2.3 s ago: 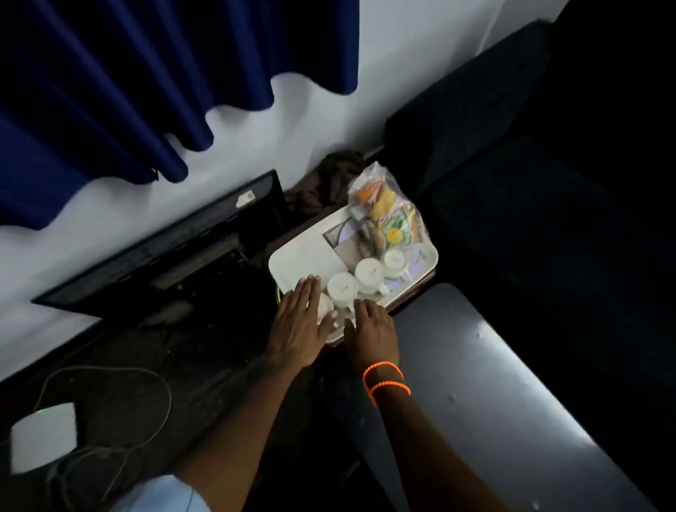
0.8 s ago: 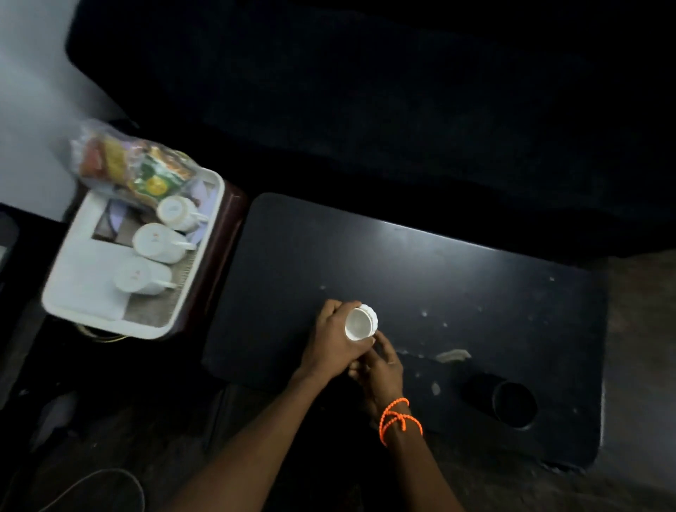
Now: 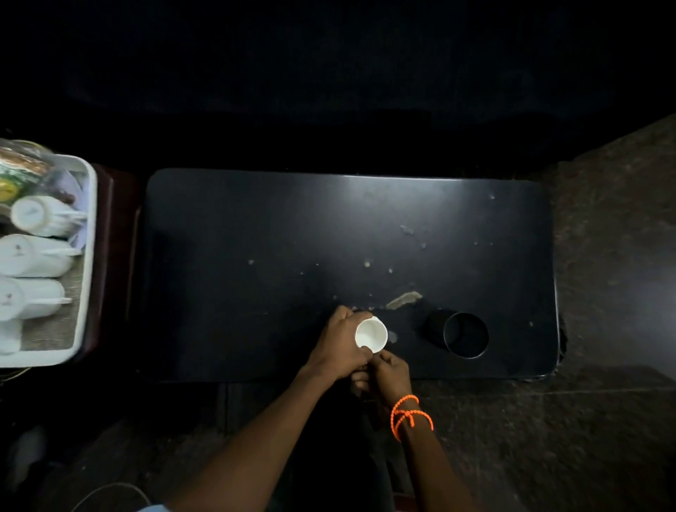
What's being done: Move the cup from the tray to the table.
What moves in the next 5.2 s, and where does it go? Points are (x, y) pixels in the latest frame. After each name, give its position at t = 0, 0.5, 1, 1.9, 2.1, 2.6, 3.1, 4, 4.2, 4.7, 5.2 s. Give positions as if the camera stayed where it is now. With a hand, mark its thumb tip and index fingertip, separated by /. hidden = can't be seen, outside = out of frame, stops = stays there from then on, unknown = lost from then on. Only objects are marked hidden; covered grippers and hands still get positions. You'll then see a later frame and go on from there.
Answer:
plain white mug: (26, 299) (26, 299) (26, 299) (10, 293) (78, 283) (265, 319) (294, 335) stops
plain white mug: (34, 255) (34, 255) (34, 255) (34, 255) (34, 255) (34, 255) (34, 255) (34, 255) (34, 255) (15, 254) (138, 243)
left hand: (365, 350)/(371, 317) (343, 340)/(344, 312) (158, 311)/(160, 286) outside (72, 304)/(54, 266) (261, 343)/(264, 296) (292, 348)/(299, 313) (119, 284)/(121, 271) (30, 282)/(8, 278) (34, 257)/(17, 250) (107, 231)/(146, 243)
right hand: (366, 362)/(360, 363) (387, 373)/(382, 377) (190, 344)/(198, 349) (38, 300)/(40, 297) (101, 289)/(107, 275) (266, 348)/(262, 333) (291, 363)/(288, 361) (186, 278)/(188, 276) (91, 265)/(96, 258) (39, 250)/(53, 244) (126, 201)/(121, 224)

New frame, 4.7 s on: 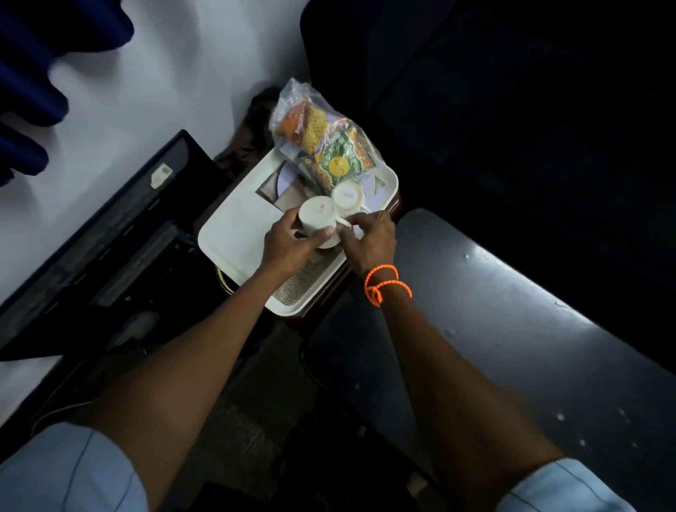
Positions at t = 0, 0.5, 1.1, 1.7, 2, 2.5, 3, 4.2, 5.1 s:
plain white mug: (319, 219) (425, 278) (501, 368) (503, 365) stops
white patterned cup: (348, 197) (348, 197) (348, 197) (348, 197) (348, 197) (350, 197) (345, 194) (590, 361) (577, 423)
left hand: (332, 230)/(312, 212) (409, 252)/(416, 275) (491, 341)/(484, 353) (488, 333)/(484, 352) (466, 305)/(457, 325) (369, 217)/(369, 204) (351, 213)/(339, 184) (598, 322)/(567, 351) (585, 407)/(560, 418)
right hand: (339, 227)/(344, 227) (449, 244)/(419, 252) (485, 379)/(498, 351) (513, 357)/(498, 345) (548, 333)/(536, 337) (393, 227)/(392, 220) (358, 210)/(364, 207) (565, 380)/(592, 349) (549, 433)/(585, 417)

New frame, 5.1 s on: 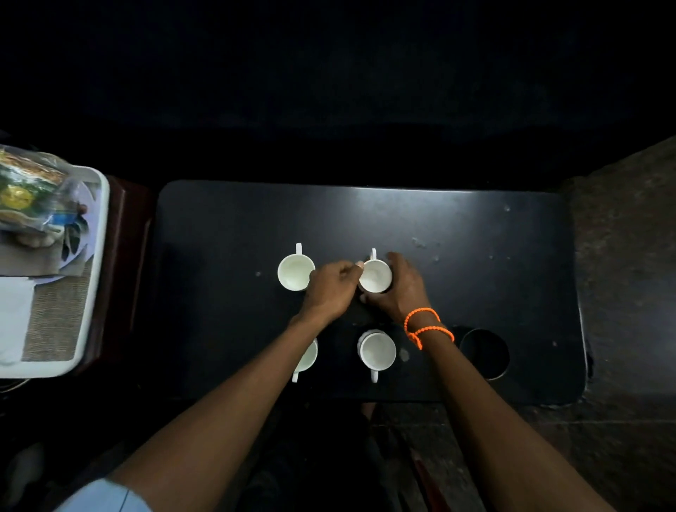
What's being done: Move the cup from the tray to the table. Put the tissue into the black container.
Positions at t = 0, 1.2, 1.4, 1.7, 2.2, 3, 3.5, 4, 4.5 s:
plain white mug: (296, 272) (296, 272) (296, 272) (296, 272) (306, 276) (310, 275) (305, 273) stops
left hand: (360, 262)/(355, 282) (313, 373)/(299, 330) (323, 367)/(297, 325) (319, 293)/(270, 263) (314, 293)/(303, 255) (324, 291)/(303, 251) (259, 276)/(218, 256) (26, 309)/outside (21, 336)/(0, 327)
right hand: (363, 298)/(384, 266) (362, 369)/(380, 338) (352, 358)/(381, 333) (361, 297)/(394, 278) (357, 288)/(383, 269) (352, 293)/(384, 272) (291, 286)/(299, 234) (71, 304)/(60, 274) outside/(17, 276)

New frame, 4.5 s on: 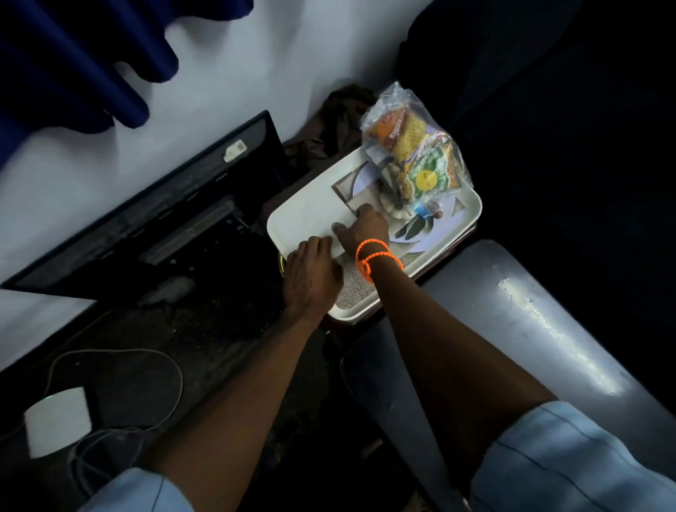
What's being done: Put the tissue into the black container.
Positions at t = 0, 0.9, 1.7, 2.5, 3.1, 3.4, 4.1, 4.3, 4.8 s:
white tissues: (312, 220) (429, 259) outside outside outside outside outside outside outside
left hand: (335, 265)/(327, 245) (442, 256)/(425, 253) outside outside outside outside outside outside outside
right hand: (334, 224)/(358, 217) (464, 261)/(455, 260) outside outside outside outside outside outside outside

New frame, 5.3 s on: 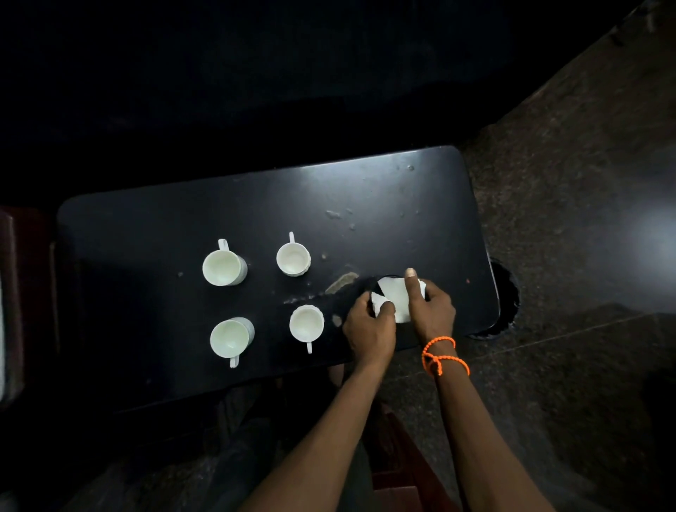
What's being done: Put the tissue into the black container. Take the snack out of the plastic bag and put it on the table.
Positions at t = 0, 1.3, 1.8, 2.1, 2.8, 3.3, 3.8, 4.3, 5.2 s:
white tissues: (397, 298) (325, 281) stops
clear zip plastic bag: outside outside outside outside outside outside outside (54, 217) (68, 212)
orange snack packet: outside outside outside outside outside outside outside outside (11, 214)
left hand: (387, 306)/(386, 303) (134, 234)/(127, 230) outside outside outside outside outside outside/(1, 199) outside
right hand: (411, 270)/(404, 285) (135, 208)/(163, 196) outside outside outside outside outside outside/(8, 227) (25, 173)/(4, 151)

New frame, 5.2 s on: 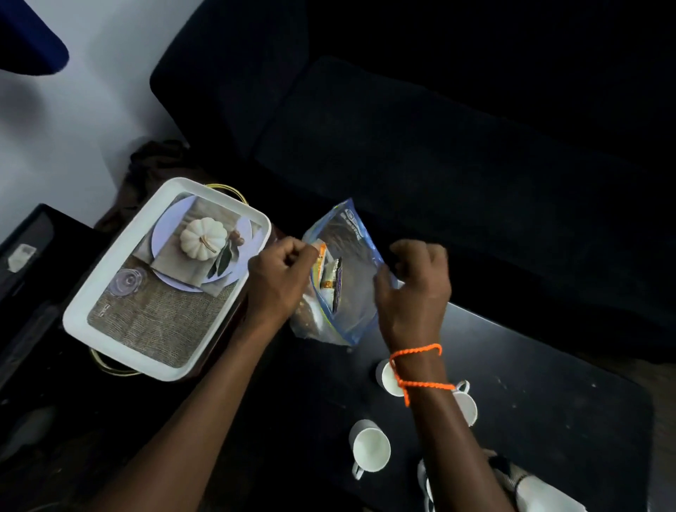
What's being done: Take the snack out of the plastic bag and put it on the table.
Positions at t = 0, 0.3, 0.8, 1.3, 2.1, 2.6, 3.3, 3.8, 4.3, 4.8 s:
clear zip plastic bag: (338, 274) (349, 284) (333, 277) (338, 277) (332, 276) (355, 281) (339, 284) (365, 273) (387, 274) (441, 257)
pale green and gold snack packet: (334, 285) (342, 272) (358, 248) (389, 315) stops
green and silver snack packet: hidden hidden hidden hidden (326, 265) (440, 316) (422, 338) stops
orange snack packet: (319, 264) (325, 256) hidden hidden hidden hidden (330, 259) (369, 269) (512, 347) (487, 370)
left hand: (313, 246)/(311, 263) (317, 256)/(313, 274) (305, 247)/(303, 269) (311, 249)/(315, 270) (295, 255)/(300, 274) (334, 260)/(337, 280) (314, 269)/(316, 291) (327, 264)/(331, 278) (362, 263)/(361, 286) (414, 251)/(418, 258)
right hand: (385, 269)/(390, 253) (322, 264)/(324, 270) (376, 255)/(371, 241) (416, 304)/(418, 294) (326, 277)/(328, 272) (445, 328)/(456, 312) (336, 276)/(335, 284) (379, 268)/(382, 271) (537, 362)/(530, 347) (517, 356)/(530, 355)

